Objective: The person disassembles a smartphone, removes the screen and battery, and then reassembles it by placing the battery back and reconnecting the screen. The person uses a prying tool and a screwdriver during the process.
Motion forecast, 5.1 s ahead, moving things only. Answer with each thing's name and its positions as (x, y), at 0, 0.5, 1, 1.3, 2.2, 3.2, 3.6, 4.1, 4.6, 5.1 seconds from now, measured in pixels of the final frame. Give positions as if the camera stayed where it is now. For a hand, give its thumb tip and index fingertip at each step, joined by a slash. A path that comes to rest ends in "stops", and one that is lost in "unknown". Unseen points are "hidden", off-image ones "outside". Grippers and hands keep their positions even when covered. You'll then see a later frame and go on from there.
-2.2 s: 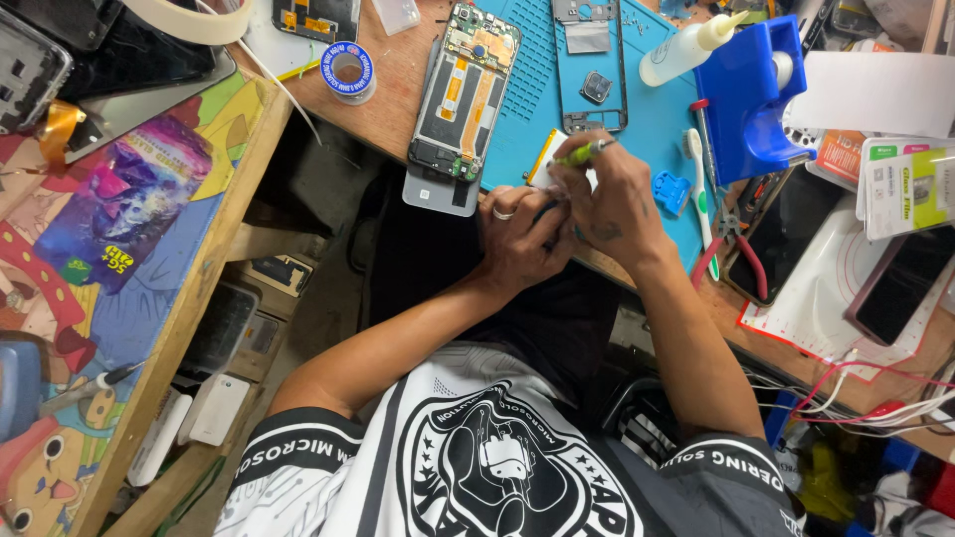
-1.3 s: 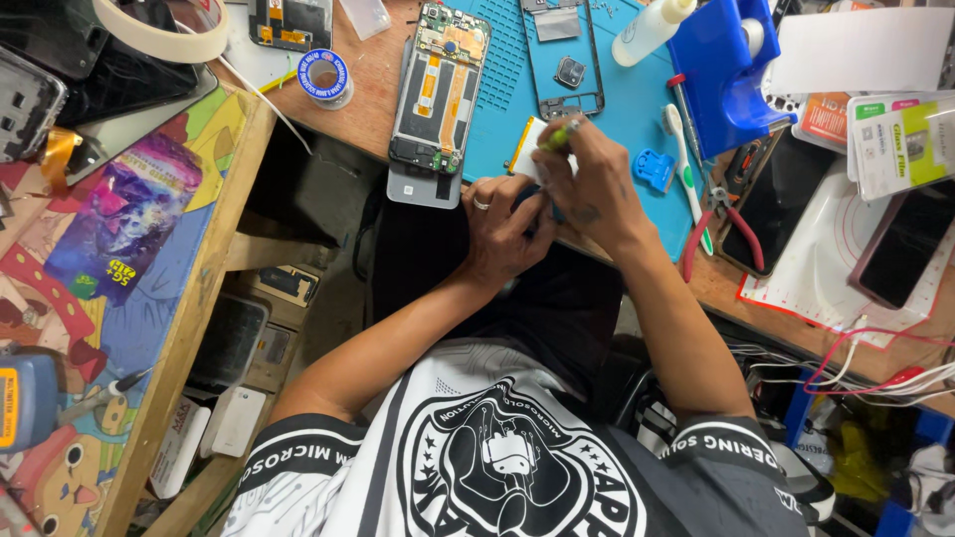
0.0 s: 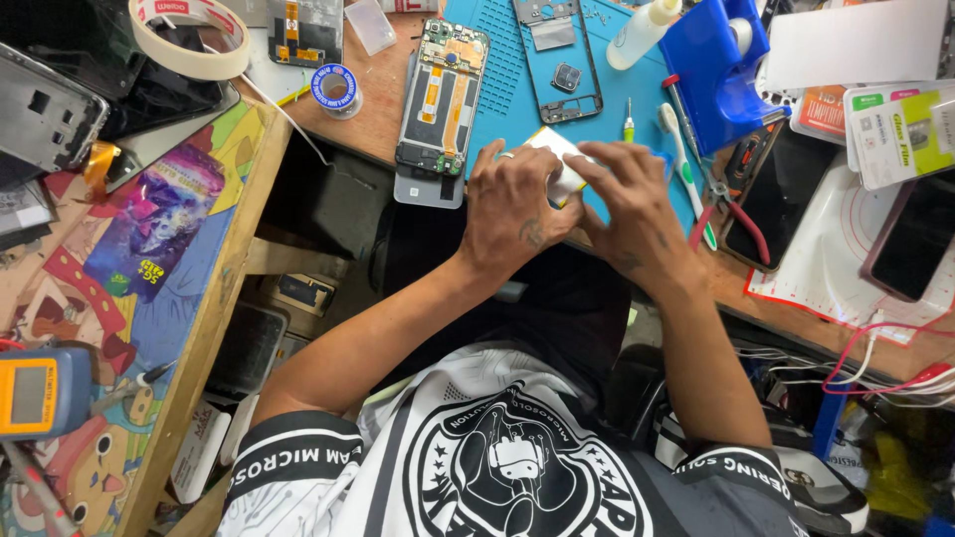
white phone battery with yellow edges: (555, 161) (589, 140) (551, 151) (610, 164) (582, 175) (537, 198) (536, 195) (533, 199) (531, 201) (547, 223)
opened smartphone body: (442, 98) (442, 98) (449, 99) (442, 98) (445, 81) (534, 174) (533, 169) (534, 175) (533, 178) (553, 198)
left hand: (577, 194)/(554, 177) (444, 86)/(421, 65) (411, 84)/(409, 52) (407, 84)/(400, 47) (422, 74)/(424, 59) (510, 174)/(513, 153) (522, 178)/(513, 149) (521, 185)/(514, 159) (518, 185)/(513, 163) (538, 210)/(535, 187)
right hand: (576, 204)/(571, 157) (601, 162)/(615, 154) (565, 167)/(575, 136) (618, 184)/(632, 157) (592, 201)/(593, 175) (550, 222)/(574, 170) (541, 217)/(567, 165) (541, 223)/(565, 167) (542, 223)/(570, 169) (572, 197)/(586, 176)

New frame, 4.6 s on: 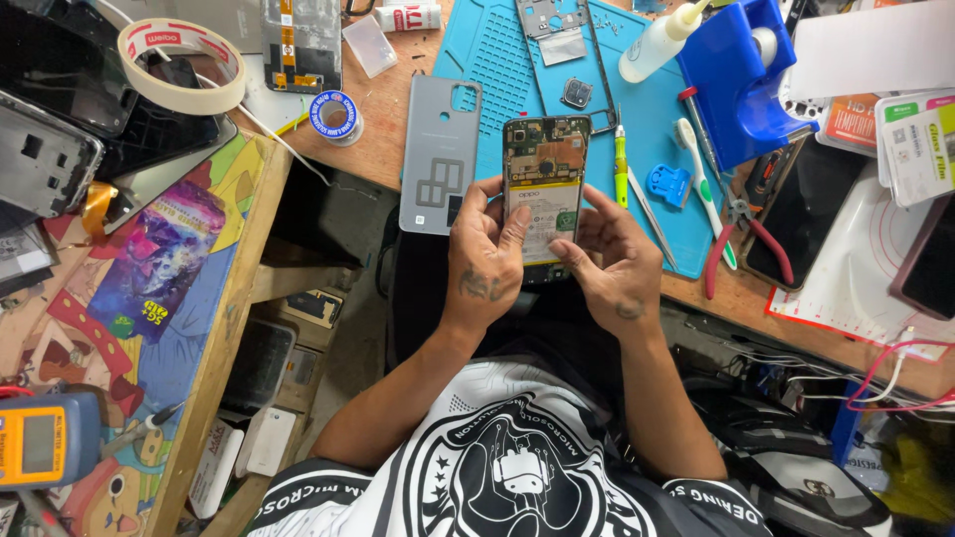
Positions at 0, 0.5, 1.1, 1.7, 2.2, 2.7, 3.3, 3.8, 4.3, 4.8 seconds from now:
white phone battery with yellow edges: (542, 222) (558, 246) (559, 248) (560, 249) (561, 253) (559, 255) (532, 263) stops
opened smartphone body: (543, 200) (564, 222) (564, 226) (565, 227) (565, 229) (564, 231) (540, 238) stops
left hand: (528, 207)/(522, 183) (549, 234)/(546, 210) (549, 238)/(545, 213) (549, 241)/(544, 214) (550, 242)/(547, 215) (548, 243)/(544, 216) (562, 234)/(533, 225) (563, 238)/(531, 226) (565, 245)/(536, 227) (554, 244)/(529, 229)
right hand: (554, 245)/(581, 187) (584, 217)/(598, 195) (591, 216)/(598, 197) (602, 216)/(600, 194) (603, 218)/(601, 198) (602, 218)/(599, 199) (579, 243)/(577, 214) (582, 242)/(584, 216) (587, 249)/(592, 230) (575, 251)/(584, 233)

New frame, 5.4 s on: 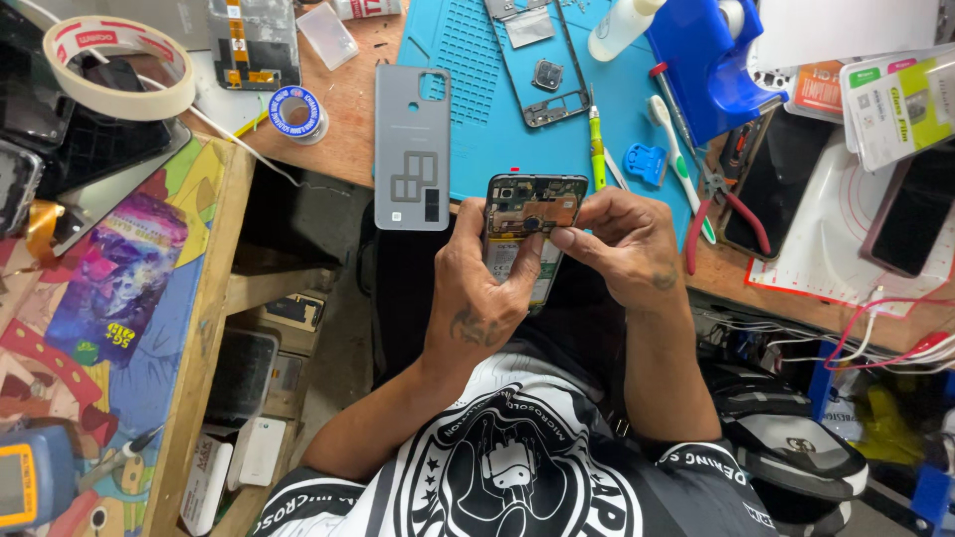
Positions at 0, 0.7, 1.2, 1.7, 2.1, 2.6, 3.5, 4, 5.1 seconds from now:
white phone battery with yellow edges: (515, 260) (518, 266) (516, 267) (515, 266) (519, 266) (514, 261) (530, 270) (540, 272) (461, 235)
opened smartphone body: (527, 237) (532, 239) (528, 243) (529, 240) (534, 242) (525, 239) (529, 247) (538, 249) (451, 216)
left hand: (542, 235)/(519, 227) (550, 239)/(522, 228) (557, 242)/(520, 228) (557, 244)/(520, 228) (562, 245)/(525, 225) (555, 241)/(520, 223) (531, 237)/(518, 208) (535, 241)/(528, 213) (445, 214)/(444, 200)
right hand: (560, 236)/(569, 221) (573, 234)/(575, 214) (572, 243)/(571, 215) (571, 241)/(573, 217) (576, 246)/(583, 225) (572, 244)/(572, 217) (590, 202)/(567, 201) (574, 212)/(572, 203) (533, 141)/(545, 124)

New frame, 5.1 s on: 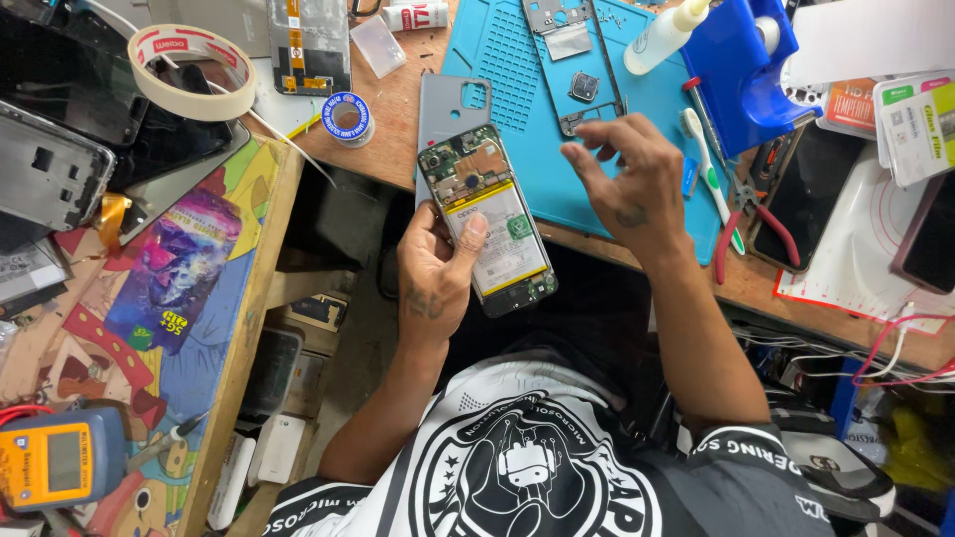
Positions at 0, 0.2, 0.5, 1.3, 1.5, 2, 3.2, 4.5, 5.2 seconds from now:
white phone battery with yellow edges: (495, 239) (494, 235) (487, 233) (512, 207) (514, 205) (556, 193) (566, 201) (580, 197) (605, 227)
opened smartphone body: (486, 219) (483, 217) (476, 217) (499, 190) (503, 188) (546, 170) (554, 173) (560, 168) (597, 198)
black plastic phone midframe: (573, 60) (572, 57) (572, 58) (593, 84) (607, 100) (607, 147) (551, 171) (559, 162) (594, 191)
left hand: (482, 218)/(480, 204) (474, 216)/(472, 196) (470, 214)/(468, 203) (495, 191)/(491, 179) (499, 188)/(495, 175) (514, 166)/(536, 164) (514, 174)/(544, 180) (514, 174)/(537, 161) (557, 197)/(583, 199)
right hand: (567, 150)/(579, 134) (553, 131)/(574, 119) (564, 125)/(576, 130) (662, 159)/(662, 165) (682, 173)/(677, 176) (700, 218)/(682, 217) (628, 222)/(625, 225) (642, 216)/(630, 200) (642, 137)/(629, 120)

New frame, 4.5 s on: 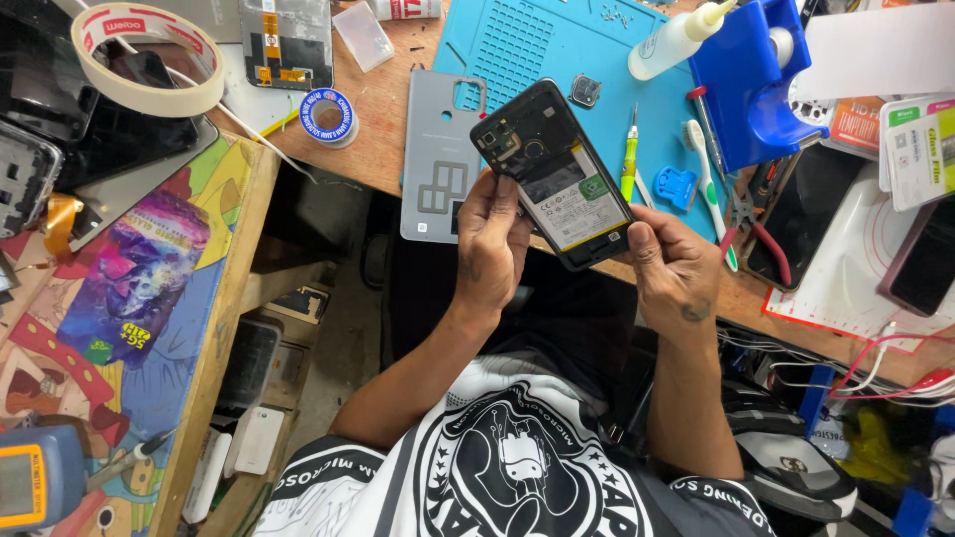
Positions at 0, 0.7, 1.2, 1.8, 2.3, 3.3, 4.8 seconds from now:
white phone battery with yellow edges: (575, 206) (599, 242) (597, 239) (601, 243) (599, 263) (595, 266) (597, 272)
opened smartphone body: (555, 175) (593, 211) (589, 209) (595, 213) (604, 234) (599, 237) (609, 242)
black plastic phone midframe: (555, 175) (593, 211) (589, 209) (595, 213) (604, 234) (599, 237) (609, 242)
left hand: (507, 180)/(531, 167) (551, 209)/(578, 210) (553, 209)/(579, 210) (560, 212)/(582, 212) (575, 226)/(591, 223) (566, 224)/(591, 224) (584, 237)/(596, 230)
right hand: (636, 228)/(625, 209) (643, 152)/(630, 131) (616, 124)/(603, 124) (627, 119)/(612, 130) (580, 172)/(584, 156) (599, 156)/(591, 150) (590, 190)/(599, 177)

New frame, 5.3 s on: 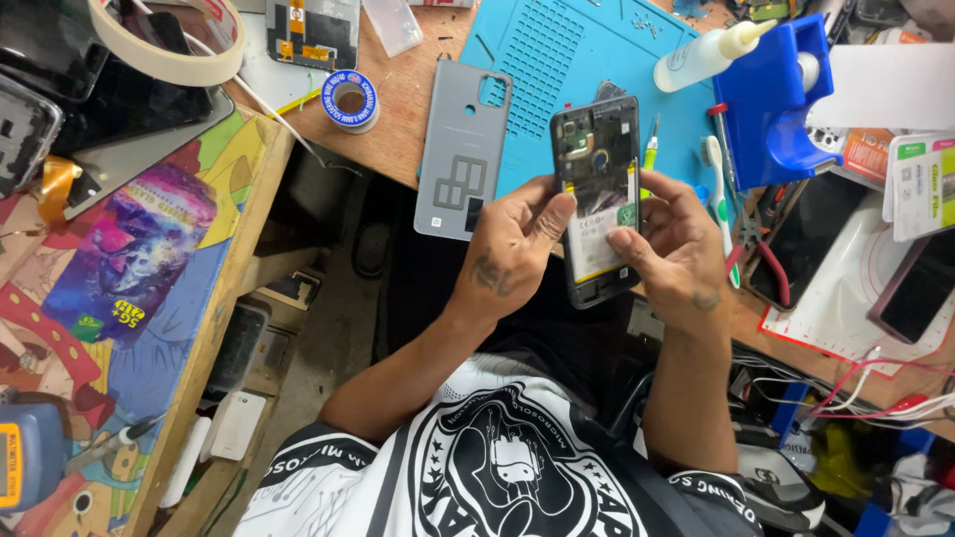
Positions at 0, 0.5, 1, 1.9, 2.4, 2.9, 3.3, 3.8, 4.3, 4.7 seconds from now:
opened smartphone body: (598, 201) (607, 218) (596, 237) (585, 212) (577, 216) (595, 207) (584, 207) (599, 205) (598, 201) (606, 199)
black plastic phone midframe: (598, 201) (607, 218) (596, 237) (585, 212) (577, 216) (595, 207) (584, 207) (599, 205) (598, 201) (606, 199)
left hand: (571, 200)/(592, 190) (587, 214)/(541, 132) (566, 225)/(560, 204) (570, 212)/(573, 203) (567, 212)/(573, 204) (573, 207)/(578, 196) (572, 213)/(580, 193) (585, 199)/(590, 196) (570, 192)/(578, 182) (581, 191)/(585, 179)
right hand: (616, 231)/(634, 172) (628, 229)/(582, 193) (635, 217)/(572, 231) (592, 217)/(604, 204) (589, 219)/(589, 205) (604, 219)/(624, 200) (586, 219)/(605, 209) (594, 210)/(612, 198) (617, 214)/(635, 198) (627, 206)/(643, 197)

